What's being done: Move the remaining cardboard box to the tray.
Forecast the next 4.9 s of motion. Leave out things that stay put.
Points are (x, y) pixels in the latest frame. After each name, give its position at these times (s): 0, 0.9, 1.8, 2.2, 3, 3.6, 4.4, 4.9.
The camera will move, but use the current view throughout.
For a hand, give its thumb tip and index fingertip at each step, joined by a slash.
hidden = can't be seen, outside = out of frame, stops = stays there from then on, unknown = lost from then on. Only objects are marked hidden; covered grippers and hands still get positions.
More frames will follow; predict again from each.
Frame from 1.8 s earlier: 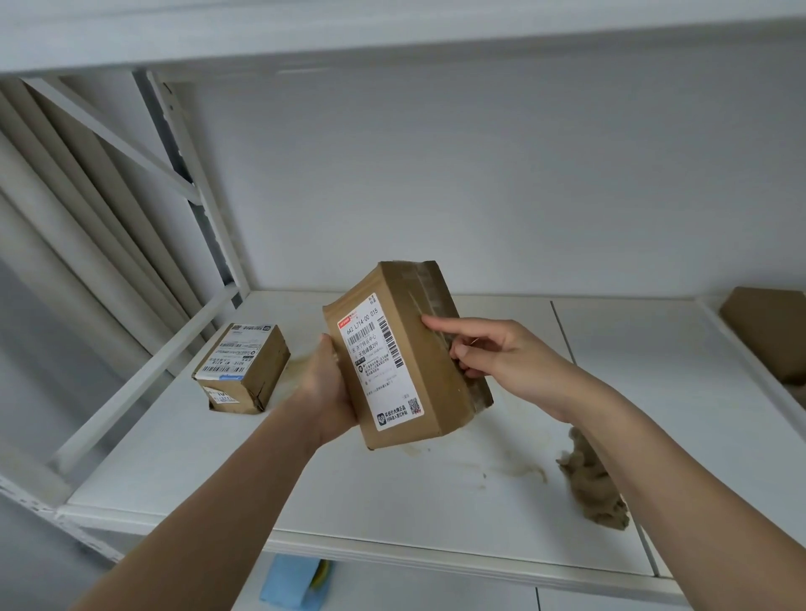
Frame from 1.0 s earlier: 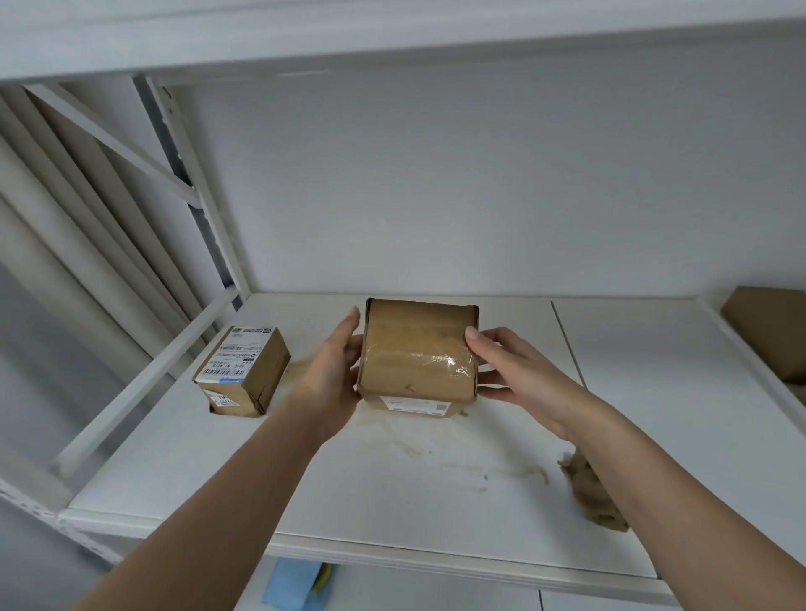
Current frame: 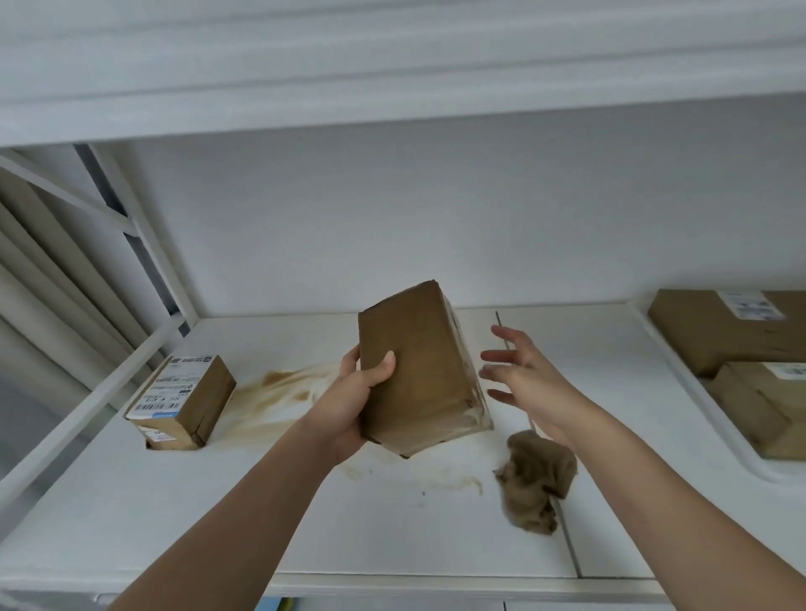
larger cardboard box with red-marked label: (422, 368) (544, 348) (665, 295) (697, 287) (701, 307) (724, 299) stops
left hand: (398, 355)/(381, 342) (554, 344)/(550, 328) (768, 265)/(761, 286) (739, 258)/(744, 295) (782, 279)/(774, 313) (663, 317)/(689, 315) (298, 349)/(310, 347) (123, 383)/(124, 387)
right hand: (484, 366)/(484, 330) (648, 305)/(606, 326) outside/(795, 293) outside outside (759, 269)/(757, 251) (385, 327)/(373, 314) (220, 374)/(218, 371)

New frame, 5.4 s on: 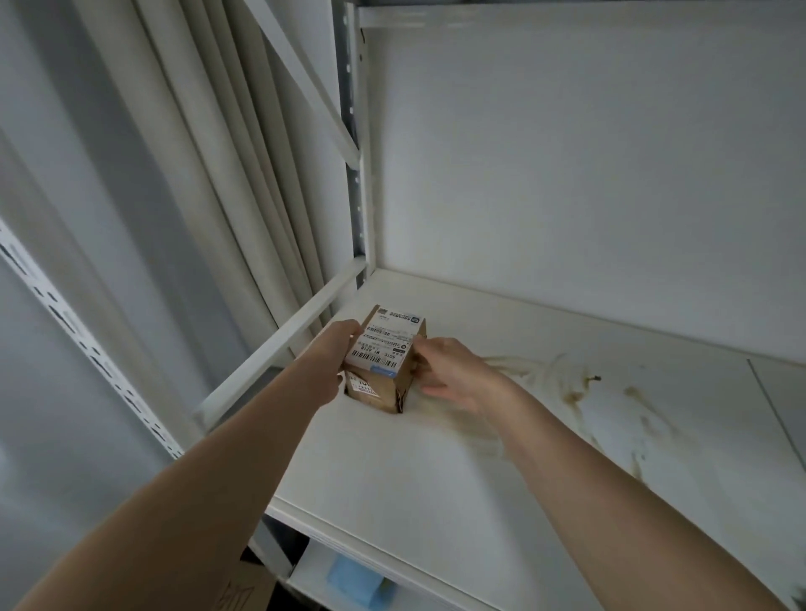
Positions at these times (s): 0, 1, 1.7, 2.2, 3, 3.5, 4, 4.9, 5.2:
small cardboard box with blue-marked label: (383, 358) (536, 345) (659, 397) (679, 413) (745, 431) outside outside outside outside
left hand: (363, 336)/(369, 340) (506, 319)/(516, 328) (674, 364)/(662, 361) (689, 381)/(721, 380) (782, 401)/(790, 416) outside outside outside outside
right hand: (410, 336)/(399, 345) (542, 335)/(598, 310) (760, 385)/(715, 394) outside/(742, 416) outside outside outside outside outside

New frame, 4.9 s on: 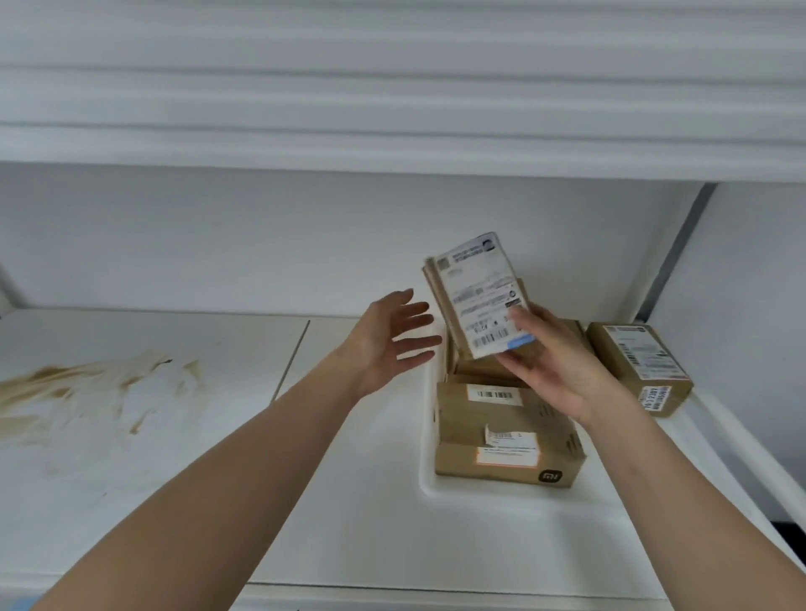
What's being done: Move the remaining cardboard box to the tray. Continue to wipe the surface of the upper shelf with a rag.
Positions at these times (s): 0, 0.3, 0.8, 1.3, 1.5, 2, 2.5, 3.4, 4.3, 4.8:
small cardboard box with blue-marked label: (479, 297) (591, 289) (574, 336) (560, 344) (564, 345) (569, 352) stops
brown rag: (209, 480) (209, 480) (209, 480) (209, 480) (209, 480) (209, 480) (209, 480) (206, 486) (133, 436) (181, 487)
left hand: (413, 297)/(430, 309) (503, 294)/(512, 309) (513, 319)/(517, 331) (477, 326)/(482, 333) (465, 329)/(470, 336) (356, 363)/(370, 367) (147, 423)/(154, 421) (142, 444)/(154, 446) (144, 384)/(147, 400) (148, 451)/(158, 452)
right hand: (509, 318)/(506, 308) (613, 299)/(597, 311) (596, 334)/(593, 346) (588, 337)/(592, 351) (586, 340)/(602, 359) (495, 348)/(539, 356) (291, 378)/(329, 368) (245, 464)/(239, 467) (143, 425)/(177, 402) (226, 461)/(237, 426)

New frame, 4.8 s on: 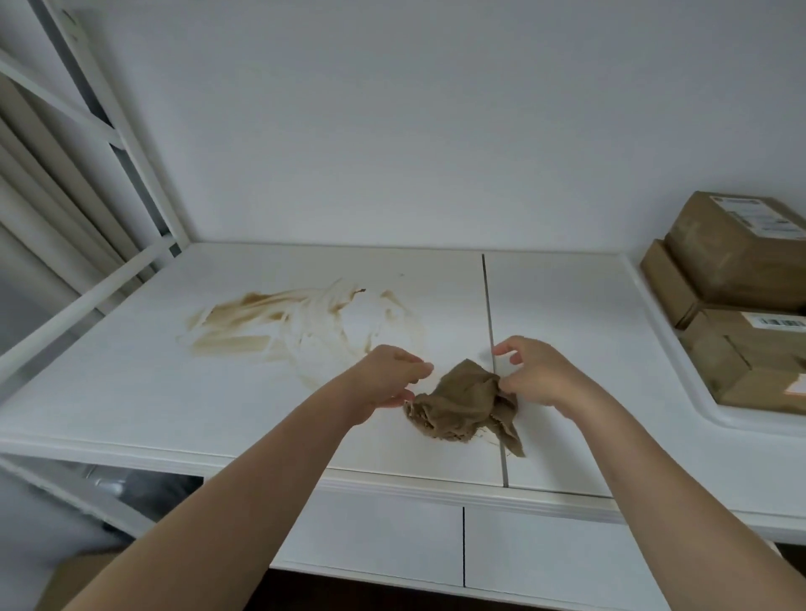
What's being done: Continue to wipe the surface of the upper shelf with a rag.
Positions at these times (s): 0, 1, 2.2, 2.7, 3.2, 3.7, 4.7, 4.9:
brown rag: (466, 403) (465, 351) (489, 414) (378, 434) (391, 411) (442, 361) (478, 323) (441, 316)
left hand: (432, 366)/(429, 370) (352, 386)/(345, 354) (343, 390)/(341, 360) (318, 399)/(322, 366) (335, 368)/(343, 335) (357, 351)/(353, 320) (380, 381)/(384, 384) (356, 359)/(359, 364)
right hand: (501, 381)/(491, 349) (437, 344)/(451, 319) (460, 411)/(476, 374) (364, 427)/(368, 388) (359, 399)/(388, 362) (413, 353)/(440, 329) (462, 320)/(473, 301) (420, 313)/(430, 293)

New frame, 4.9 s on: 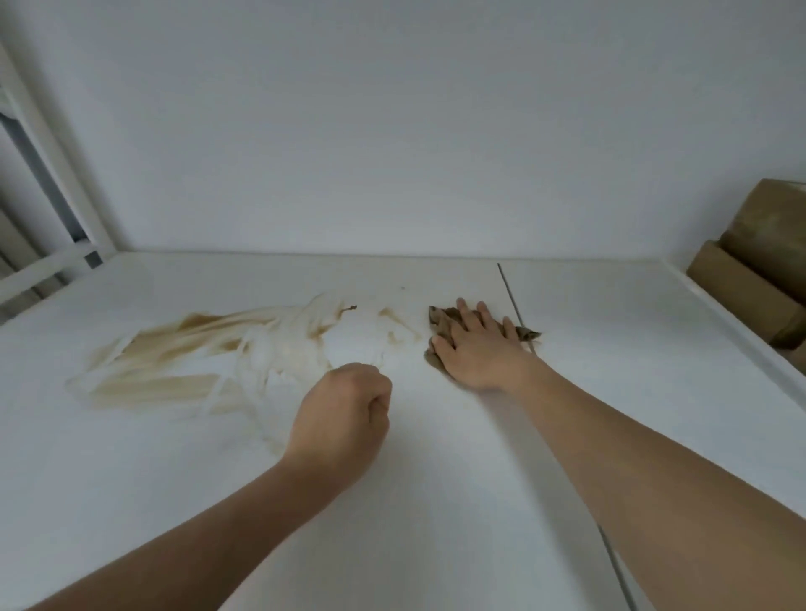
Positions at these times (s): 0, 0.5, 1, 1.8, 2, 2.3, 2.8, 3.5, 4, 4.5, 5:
brown rag: (469, 338) (480, 313) (486, 299) (414, 299) (482, 284) (406, 278) (464, 271) (448, 292) (477, 316) (462, 352) (459, 375)
left hand: (358, 407)/(365, 417) (327, 371)/(353, 364) (319, 329)/(304, 306) (314, 278)/(308, 286) (310, 269)/(296, 303) (313, 260)/(292, 299) (327, 256)/(307, 291) (328, 262)/(305, 289) (296, 271)/(294, 269) (298, 297)/(298, 281) (275, 339)/(273, 309)
right hand: (436, 335)/(444, 309) (448, 311)/(461, 291) (458, 297)/(472, 281) (395, 298)/(396, 278) (463, 281)/(482, 273) (383, 276)/(396, 258) (440, 267)/(470, 251) (424, 288)/(440, 270) (453, 311)/(468, 293) (435, 343)/(445, 316) (434, 369)/(441, 336)

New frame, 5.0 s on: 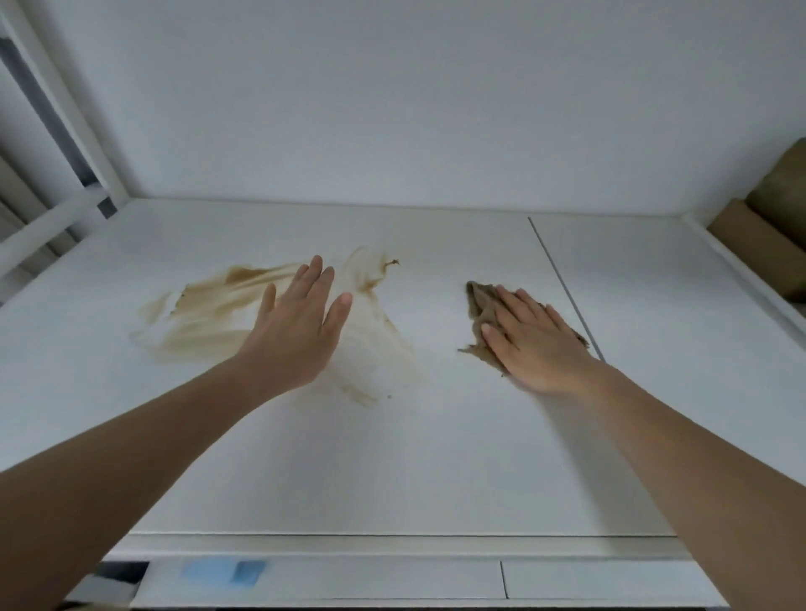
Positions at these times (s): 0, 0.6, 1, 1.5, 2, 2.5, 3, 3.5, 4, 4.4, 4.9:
brown rag: (508, 329) (511, 354) (432, 385) (450, 381) (556, 411) (589, 447) (546, 440) (355, 431) (457, 369) (448, 356) (407, 337)
left hand: (344, 296)/(329, 265) (297, 383)/(241, 342) (300, 384)/(246, 343) (309, 390)/(266, 344) (289, 411)/(283, 363) (272, 434)/(215, 330) (265, 444)/(216, 325) (264, 446)/(217, 322) (251, 457)/(226, 306) (260, 395)/(220, 273) (270, 280)/(240, 251)
right hand: (487, 323)/(488, 291) (487, 352)/(485, 313) (401, 393)/(401, 344) (411, 381)/(432, 335) (510, 401)/(537, 361) (544, 439)/(570, 394) (499, 432)/(532, 386) (306, 440)/(339, 374) (418, 363)/(450, 326) (418, 352)/(431, 312) (383, 332)/(391, 293)

